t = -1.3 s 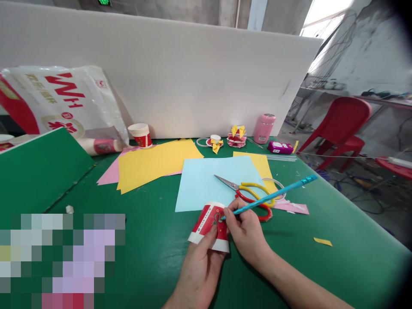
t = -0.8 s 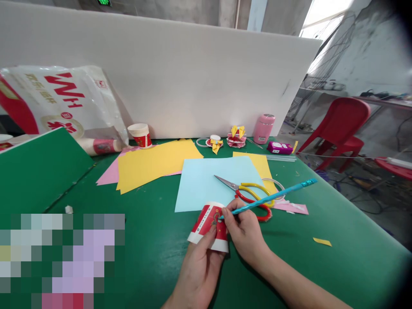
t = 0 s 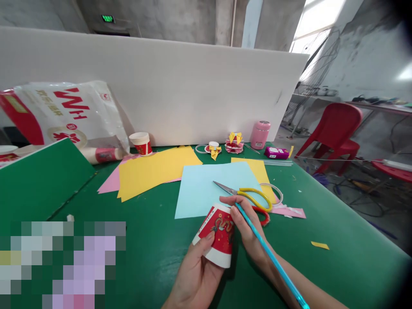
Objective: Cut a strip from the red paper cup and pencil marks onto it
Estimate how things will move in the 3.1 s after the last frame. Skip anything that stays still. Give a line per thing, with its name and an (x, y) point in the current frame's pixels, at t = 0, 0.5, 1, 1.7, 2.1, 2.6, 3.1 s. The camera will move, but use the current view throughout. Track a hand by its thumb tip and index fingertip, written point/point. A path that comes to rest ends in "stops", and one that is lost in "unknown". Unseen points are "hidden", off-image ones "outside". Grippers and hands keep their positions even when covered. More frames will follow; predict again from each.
teal pencil: (264, 245) (261, 248) (289, 226) (265, 210) (263, 208) (259, 206) (264, 204)
right hand: (233, 207)/(228, 203) (230, 206)/(228, 203) (244, 199)/(229, 197) (223, 211)/(217, 215) (226, 211)/(221, 212) (227, 210)/(226, 217) (224, 211)/(224, 218)

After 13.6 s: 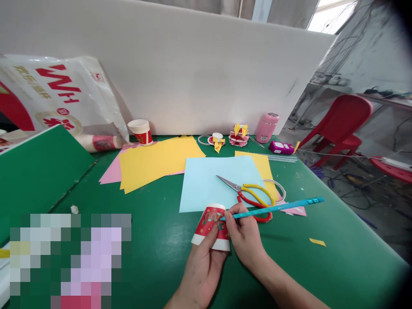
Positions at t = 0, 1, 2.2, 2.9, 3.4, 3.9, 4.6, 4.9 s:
red and white paper cup: (212, 227) (221, 232) (214, 228) stops
teal pencil: (271, 209) (277, 243) (274, 211) (269, 208) (268, 210) (272, 213) (271, 210) (267, 210)
right hand: (227, 214)/(229, 222) (244, 205)/(239, 196) (234, 207)/(229, 210) (226, 213)/(226, 220) (224, 214)/(224, 221) (225, 215)/(225, 223) (227, 214)/(227, 222) (223, 215)/(224, 222)

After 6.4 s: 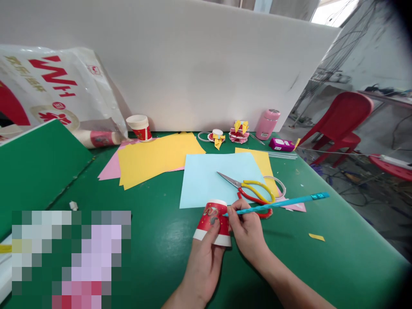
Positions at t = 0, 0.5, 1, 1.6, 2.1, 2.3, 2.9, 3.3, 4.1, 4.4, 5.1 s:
teal pencil: (275, 204) (270, 204) (271, 203) (271, 202) (265, 202) (269, 200) (271, 200) (275, 204) stops
right hand: (229, 209)/(231, 218) (226, 209)/(227, 217) (228, 209)/(229, 217) (228, 209)/(230, 217) (223, 209)/(224, 217) (226, 208)/(228, 216) (229, 207)/(231, 216) (237, 202)/(235, 207) (228, 209)/(228, 216) stops

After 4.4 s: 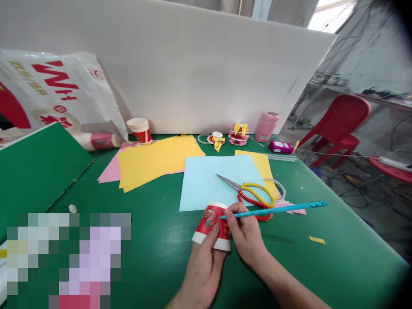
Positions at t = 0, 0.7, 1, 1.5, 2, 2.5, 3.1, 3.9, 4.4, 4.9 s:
red and white paper cup: (213, 227) (212, 226) (213, 226) (207, 219) (208, 219) (212, 219) (210, 223) (206, 220) (204, 217) (208, 217)
teal pencil: (273, 209) (273, 208) (273, 206) (302, 236) (284, 258) (287, 253) (282, 215) (288, 227) (281, 234) (264, 236)
left hand: (219, 225)/(218, 212) (219, 225)/(217, 212) (218, 223)/(218, 212) (207, 218)/(208, 208) (201, 215)/(205, 206) (202, 218)/(207, 209) (200, 221)/(204, 214) (200, 220)/(203, 214) (209, 222)/(206, 212) (214, 227)/(214, 215)
right hand: (228, 213)/(229, 221) (228, 212)/(229, 220) (228, 211)/(229, 220) (265, 197)/(255, 195) (262, 205)/(253, 199) (259, 202)/(250, 197) (240, 193)/(228, 189) (242, 206)/(229, 203) (236, 202)/(229, 196) (237, 198)/(232, 188)

